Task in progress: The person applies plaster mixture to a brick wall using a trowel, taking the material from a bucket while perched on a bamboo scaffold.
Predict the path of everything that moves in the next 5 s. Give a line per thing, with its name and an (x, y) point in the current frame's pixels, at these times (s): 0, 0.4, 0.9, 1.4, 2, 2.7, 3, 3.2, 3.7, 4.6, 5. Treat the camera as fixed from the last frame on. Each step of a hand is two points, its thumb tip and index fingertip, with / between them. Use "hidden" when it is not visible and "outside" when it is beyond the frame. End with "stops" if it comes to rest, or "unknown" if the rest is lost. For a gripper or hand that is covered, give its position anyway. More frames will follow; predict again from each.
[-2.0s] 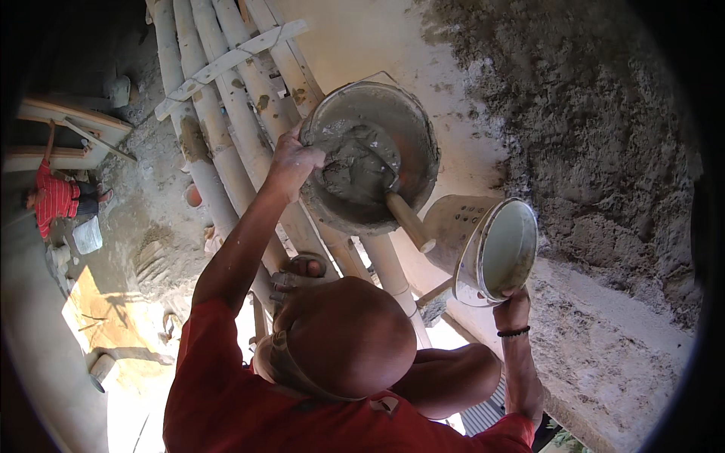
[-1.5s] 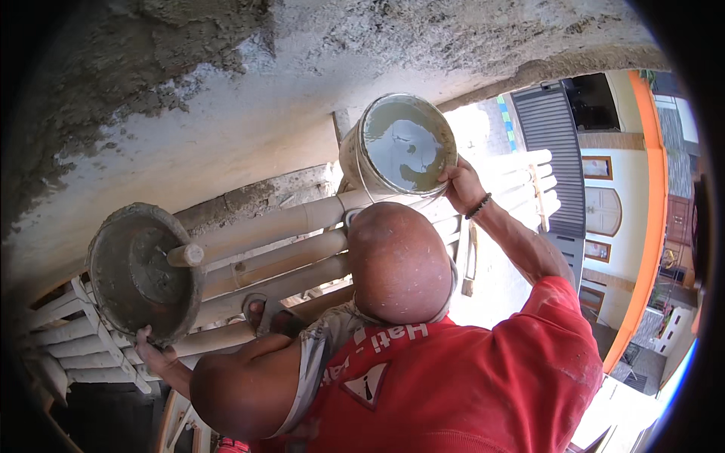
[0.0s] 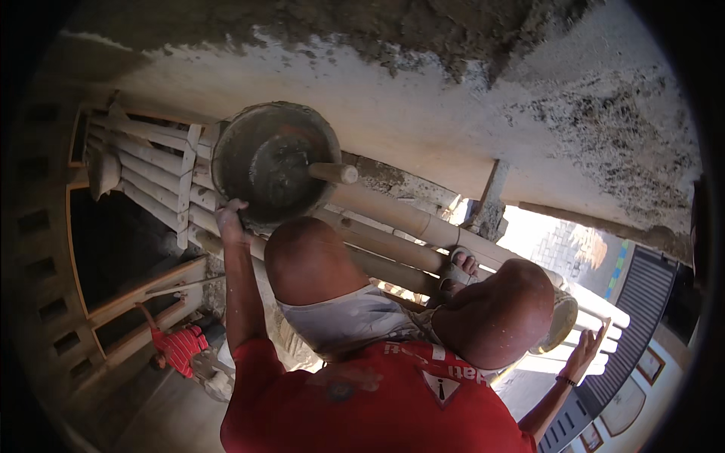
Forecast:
dark mortar-coated bucket: (275, 166) (280, 173) (273, 174) (283, 177) (278, 174) (277, 171) (279, 171) (271, 174) (273, 169) (291, 156) (278, 167)
wooden-handled trowel: (310, 170) (315, 174) (301, 175) (290, 148) (311, 194) (313, 163) (306, 154) (288, 137) (302, 182) (308, 162) (285, 165)
left hand: (241, 206)/(234, 193) (261, 208)/(245, 185) (257, 209)/(241, 187) (271, 205)/(254, 183) (262, 208)/(248, 183) (258, 203)/(245, 178) (257, 204)/(243, 177) (253, 207)/(237, 180) (254, 200)/(242, 173) (263, 188)/(246, 166) (257, 199)/(235, 174)
right hand: (586, 328)/(601, 323) (383, 167)/(371, 140) (323, 173)/(317, 160) (315, 153)/(307, 144) (311, 192)/(325, 198) (341, 172)/(331, 160) (323, 156)/(328, 152) (307, 137)/(308, 130) (323, 182)/(320, 180) (332, 165)/(327, 157) (302, 169)/(299, 161)

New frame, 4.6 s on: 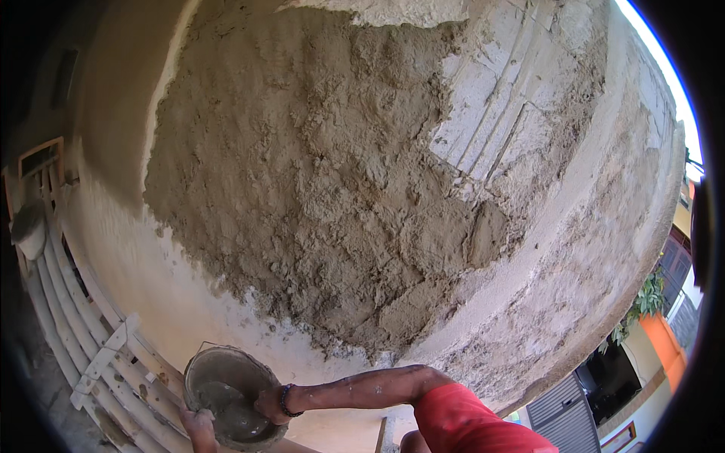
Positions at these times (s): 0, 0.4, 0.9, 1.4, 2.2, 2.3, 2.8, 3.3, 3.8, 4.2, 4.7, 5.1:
wooden-handled trowel: (252, 408) (243, 403) (262, 425) (243, 393) (249, 403) (254, 394) (261, 423) (249, 402) (247, 432) (254, 399) (249, 388) (256, 418)
left hand: (204, 414)/(188, 388) (207, 421)/(189, 391) (212, 420)/(200, 392) (217, 414)/(206, 388) (208, 419)/(194, 392) stops
right hand: (275, 415)/(267, 408) (261, 411)/(254, 404) (286, 424)/(280, 421) (258, 394)/(259, 390) (261, 410)/(259, 406) (270, 396)/(264, 390) (279, 423)/(277, 421) (268, 406)/(267, 403) (263, 420)/(261, 420) (272, 404)/(271, 401) (271, 398)/(268, 394) (278, 420)/(273, 416)

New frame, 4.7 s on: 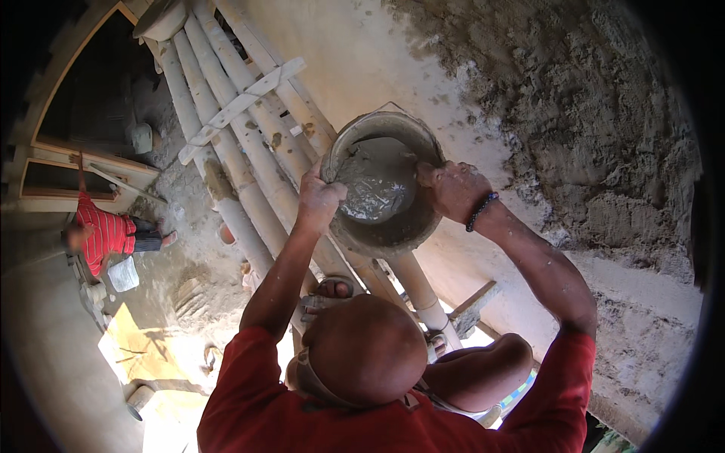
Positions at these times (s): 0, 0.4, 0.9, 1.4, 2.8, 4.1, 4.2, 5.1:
dark mortar-coated bucket: (384, 183) (385, 182) (382, 179) (376, 180) (380, 182) (450, 205) (467, 204) (616, 335)
wooden-handled trowel: (412, 171) (399, 210) (384, 174) (382, 165) (399, 180) (497, 202) (518, 195) (652, 324)
left hand: (344, 191)/(349, 155) (337, 186)/(341, 155) (340, 188)/(339, 151) (334, 191)/(331, 152) (340, 194)/(344, 159) (408, 207)/(414, 172) (425, 206)/(432, 164) (611, 358)/(624, 271)
right hand: (431, 196)/(429, 189) (422, 225)/(419, 217) (406, 202)/(404, 191) (407, 184)/(403, 177) (419, 191)/(415, 184) (510, 233)/(507, 209) (528, 221)/(523, 205) (638, 368)/(633, 354)

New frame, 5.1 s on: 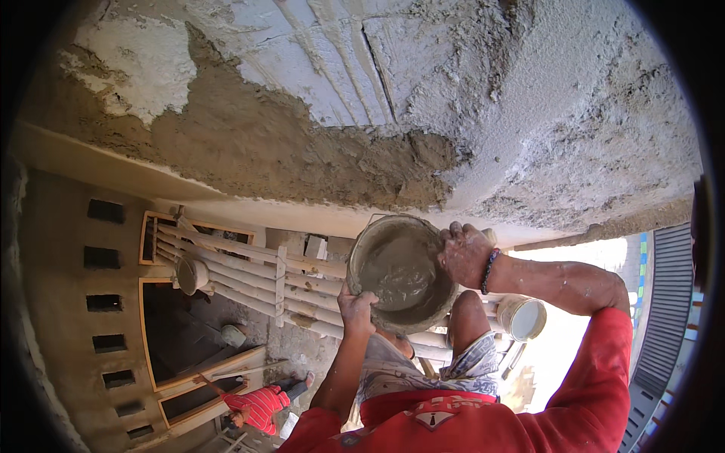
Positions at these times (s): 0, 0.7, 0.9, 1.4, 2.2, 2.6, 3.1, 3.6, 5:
dark mortar-coated bucket: (402, 274) (422, 266) (415, 265) (375, 294) (372, 291) (378, 275) (339, 301) (330, 312) (324, 308)
wooden-handled trowel: (436, 239) (441, 285) (451, 278) (437, 283) (424, 238) (416, 299) (416, 283) (373, 85) (482, 18)
left hand: (372, 297)/(364, 271) (383, 299)/(373, 255) (373, 304)/(361, 260) (341, 333)/(327, 300) (330, 333)/(316, 288) (326, 327)/(313, 273) (298, 348)/(280, 305) (293, 360)/(274, 317) (279, 355)/(259, 306)
right hand: (442, 266)/(443, 258) (460, 292)/(464, 283) (469, 287)/(474, 272) (485, 296)/(467, 263) (453, 253)/(445, 237) (454, 309)/(444, 290) (484, 293)/(445, 250) (435, 97)/(396, 68) (556, 35)/(525, 16)

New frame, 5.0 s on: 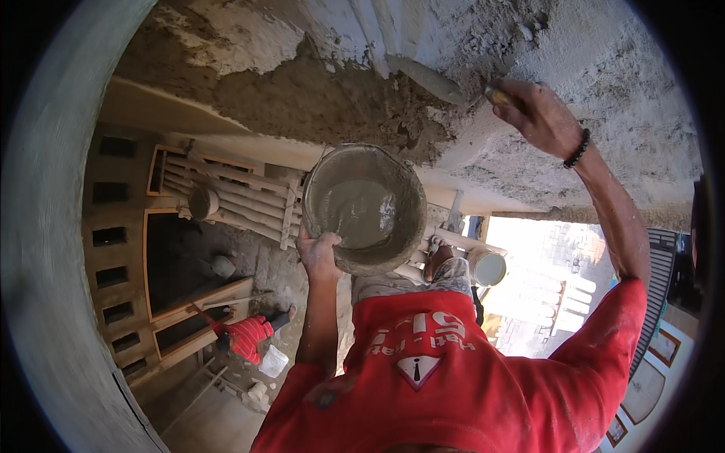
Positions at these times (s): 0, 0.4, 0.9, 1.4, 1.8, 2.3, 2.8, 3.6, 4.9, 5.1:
dark mortar-coated bucket: (364, 210) (377, 198) (383, 189) (340, 212) (337, 221) (366, 190) (348, 189) (329, 210) (346, 190) (346, 196)
wooden-handled trowel: (470, 95) (442, 166) (412, 205) (399, 192) (431, 78) (401, 169) (382, 190) (408, 85) (425, 170) (440, 95)
left hand: (334, 236)/(323, 207) (346, 226)/(335, 191) (348, 220)/(338, 180) (312, 246)/(296, 216) (311, 251)/(296, 222) (334, 221)/(322, 180) (317, 227)/(299, 191) (301, 245)/(282, 214) (313, 233)/(291, 194) (312, 234)/(292, 199)
right hand: (499, 112)/(493, 95) (470, 174)/(460, 158) (437, 213)/(430, 202) (428, 186)/(419, 169) (462, 87)/(450, 72) (420, 180)/(417, 174) (414, 194)/(401, 181) (438, 92)/(420, 74) (467, 176)/(451, 152) (471, 89)/(465, 78)

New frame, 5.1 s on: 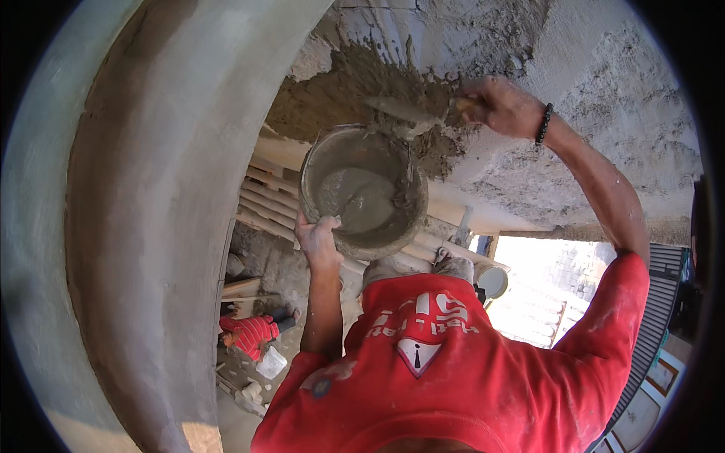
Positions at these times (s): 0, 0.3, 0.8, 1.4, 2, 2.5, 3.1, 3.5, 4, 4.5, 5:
dark mortar-coated bucket: (364, 193) (368, 196) (401, 177) (391, 181) (376, 196) (394, 182) (380, 182) (374, 193) (391, 181) (387, 173) (327, 190)
wooden-handled trowel: (444, 112) (467, 102) (441, 164) (445, 186) (503, 95) (432, 166) (442, 184) (537, 28) (438, 159) (410, 194) (402, 150)
left hand: (333, 222)/(317, 192) (339, 224)/(324, 192) (376, 198)/(372, 158) (355, 212)/(344, 176) (347, 224)/(335, 191) (371, 208)/(362, 168) (344, 217)/(331, 179) (340, 223)/(327, 189) (365, 208)/(356, 170) (353, 206)/(341, 168) (302, 228)/(279, 196)
right hand: (468, 108)/(465, 99) (490, 112)/(480, 89) (460, 180)/(456, 174) (476, 196)/(464, 172) (531, 119)/(524, 90) (451, 184)/(446, 175) (471, 194)/(461, 174) (555, 63)/(551, 40) (459, 177)/(456, 170) (433, 201)/(427, 188) (434, 122)/(444, 116)

